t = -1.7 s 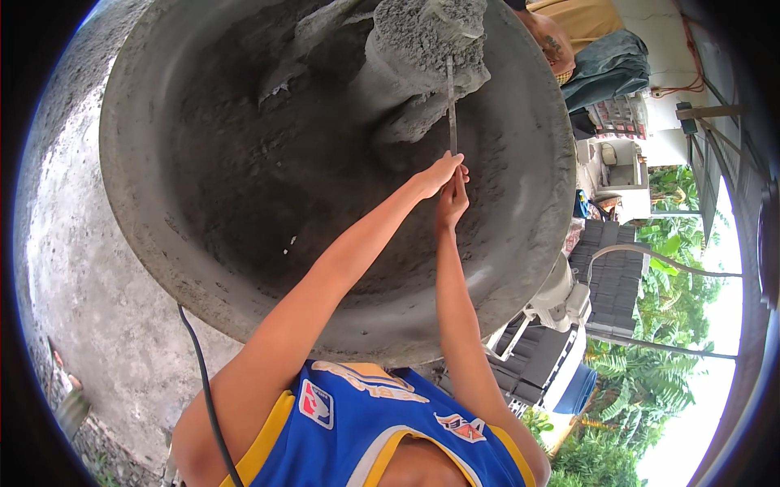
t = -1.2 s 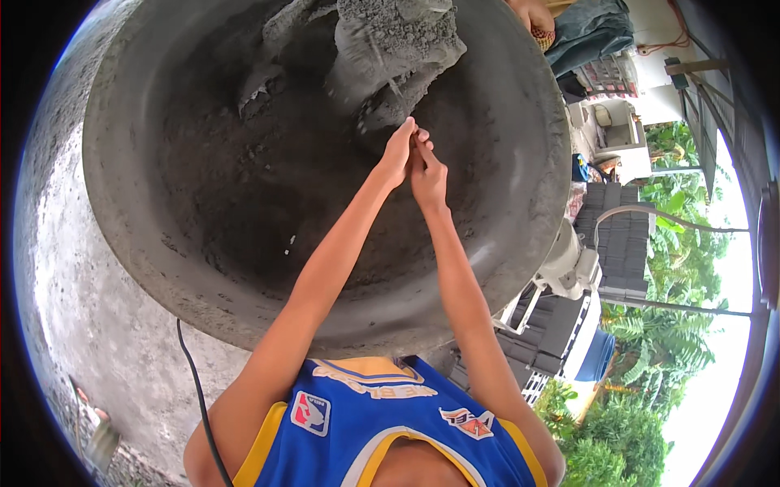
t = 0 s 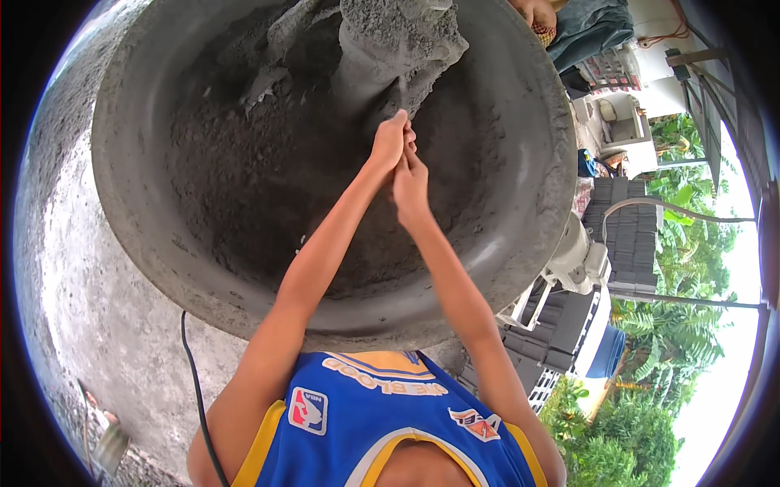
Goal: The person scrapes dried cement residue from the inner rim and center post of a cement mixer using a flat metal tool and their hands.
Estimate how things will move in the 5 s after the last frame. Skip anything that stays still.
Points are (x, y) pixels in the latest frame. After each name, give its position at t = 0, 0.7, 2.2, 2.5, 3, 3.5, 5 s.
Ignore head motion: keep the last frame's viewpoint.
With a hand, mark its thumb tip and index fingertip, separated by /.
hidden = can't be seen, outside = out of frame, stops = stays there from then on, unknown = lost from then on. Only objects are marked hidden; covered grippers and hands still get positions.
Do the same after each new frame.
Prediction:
flat metal scraper bar: (403, 97) (395, 96) (421, 114) (497, 140) (406, 120) (429, 122) (471, 114)
left hand: (406, 111)/(410, 130) (403, 114)/(404, 137) (419, 147)/(429, 163) (447, 150)/(456, 164) (428, 155)/(437, 160) (439, 157)/(446, 162) (436, 149)/(440, 158)
right hand: (401, 150)/(393, 140) (405, 156)/(403, 145) (420, 156)/(415, 155) (443, 161)/(434, 160) (428, 161)/(417, 171) (436, 156)/(426, 168) (447, 150)/(427, 160)

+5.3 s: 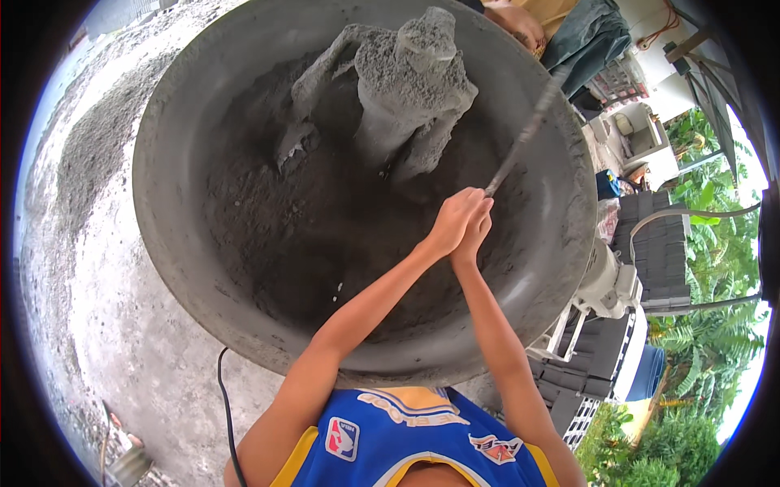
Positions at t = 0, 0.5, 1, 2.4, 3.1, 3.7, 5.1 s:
flat metal scraper bar: (509, 161) (473, 168) (444, 173) (515, 156) (451, 169) (429, 165) (316, 96)
left hand: (466, 197)/(476, 198) (460, 202)/(465, 216) (455, 202)/(466, 213) (501, 217)/(499, 221) (467, 209)/(462, 216) (445, 195)/(436, 195) (363, 115)/(351, 120)
right hand: (482, 204)/(464, 207) (462, 201)/(443, 216) (460, 199)/(444, 217) (475, 210)/(472, 213) (455, 210)/(451, 211) (434, 193)/(425, 207) (362, 124)/(362, 138)

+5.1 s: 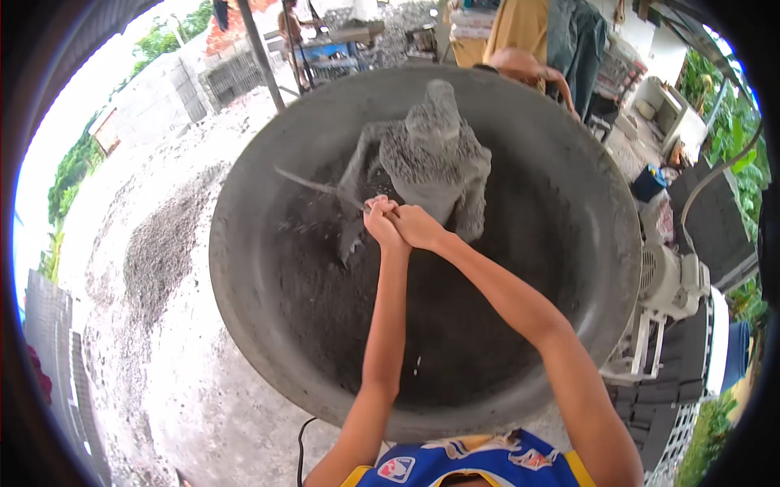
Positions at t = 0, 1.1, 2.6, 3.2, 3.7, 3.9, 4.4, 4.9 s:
flat metal scraper bar: (347, 197) (428, 201) (440, 211) (439, 204) (421, 210) (431, 216) (451, 225) (438, 208)
left hand: (390, 204)/(381, 211) (424, 208)/(436, 220) (446, 219)/(453, 232) (436, 210)/(447, 222) (422, 216)/(433, 228) (433, 221)/(443, 233) (455, 230)/(466, 246) (441, 208)/(452, 221)
right hand: (391, 211)/(397, 222) (447, 233)/(444, 238) (457, 239)/(461, 265) (453, 233)/(451, 252) (440, 235)/(440, 257) (447, 243)/(446, 265) (469, 256)/(461, 282) (455, 232)/(454, 255)

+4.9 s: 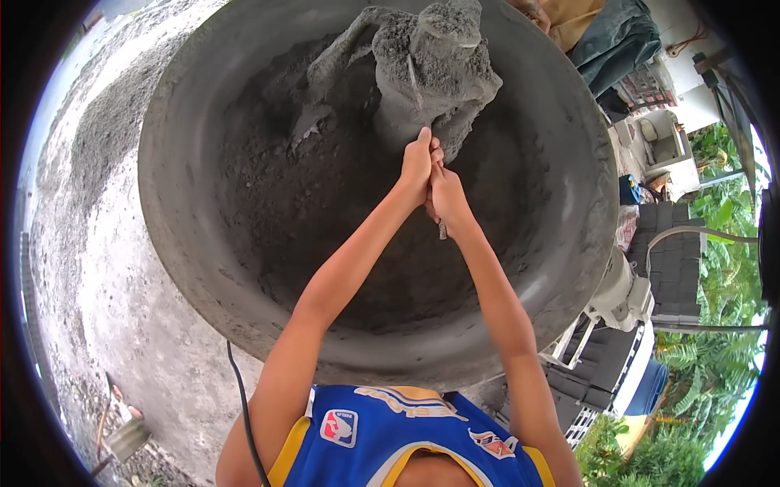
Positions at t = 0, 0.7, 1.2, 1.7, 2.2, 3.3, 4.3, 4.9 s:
flat metal scraper bar: (425, 124) (398, 94) (412, 89) (415, 107) (404, 98) (419, 111) (450, 79) (500, 86)
left hand: (428, 126)/(436, 144) (407, 95)/(421, 110) (414, 90)/(425, 107) (417, 107)/(426, 126) (411, 99)/(418, 115) (404, 111)/(413, 131) (461, 86)/(479, 110) (493, 92)/(507, 109)
right hand: (436, 157)/(427, 183) (429, 121)/(425, 150) (425, 118)/(410, 124) (430, 130)/(430, 158) (424, 118)/(422, 149) (411, 149)/(399, 170) (467, 110)/(454, 126) (505, 99)/(485, 112)

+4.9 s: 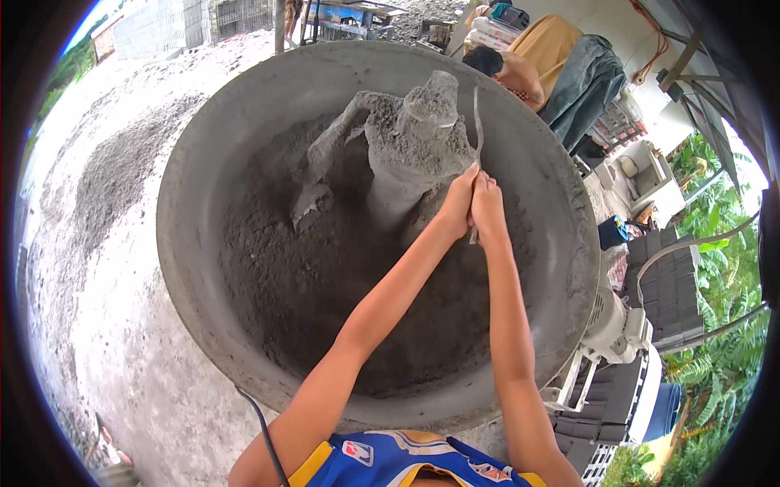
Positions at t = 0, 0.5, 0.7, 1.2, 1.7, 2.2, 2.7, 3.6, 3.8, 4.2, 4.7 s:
flat metal scraper bar: (478, 158) (465, 139) (461, 145) (453, 145) (439, 196) (431, 216) (423, 223) (338, 174) (398, 201) (380, 199) (382, 172)
left hand: (472, 164)/(485, 178) (460, 143)/(471, 153) (455, 148)/(467, 158) (464, 148)/(471, 159) (448, 209)/(458, 226) (437, 228)/(452, 243) (427, 225)/(435, 243) (342, 178)/(349, 195) (397, 209)/(400, 231) (384, 203)/(388, 221) (393, 176)/(400, 191)
right hand: (482, 170)/(466, 183) (465, 150)/(459, 165) (464, 158)/(457, 177) (469, 158)/(468, 182) (460, 224)/(447, 226) (448, 245)/(438, 243) (435, 242)/(419, 250) (348, 202)/(340, 204) (396, 237)/(378, 239) (387, 232)/(377, 236) (400, 201)/(389, 210)

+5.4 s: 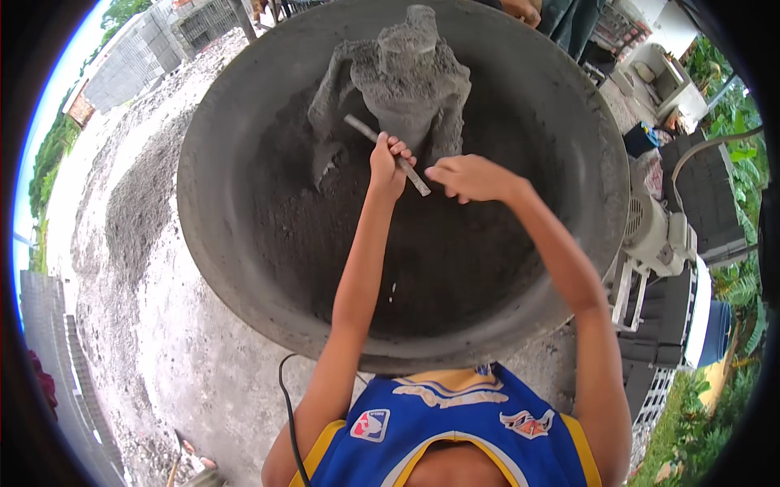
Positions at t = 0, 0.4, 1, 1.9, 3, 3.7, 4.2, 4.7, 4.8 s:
flat metal scraper bar: (388, 151) (456, 176) (448, 127) (456, 87) (434, 64) (442, 110) (457, 119) (464, 106) (458, 99)
left hand: (388, 134)/(394, 146) (458, 153)/(459, 169) (453, 105)/(454, 119) (465, 85)/(463, 97) (455, 82)/(447, 97) (455, 111)/(452, 126) (470, 116)/(465, 130) (479, 110)/(477, 126) (471, 107)/(468, 123)
right hand: (434, 172)/(449, 186) (516, 255)/(513, 257) (476, 269)/(495, 237) (441, 120)/(453, 139) (429, 85)/(441, 105) (412, 155)/(426, 167) (427, 170)/(444, 179) (442, 172)/(462, 181) (432, 161)/(454, 170)

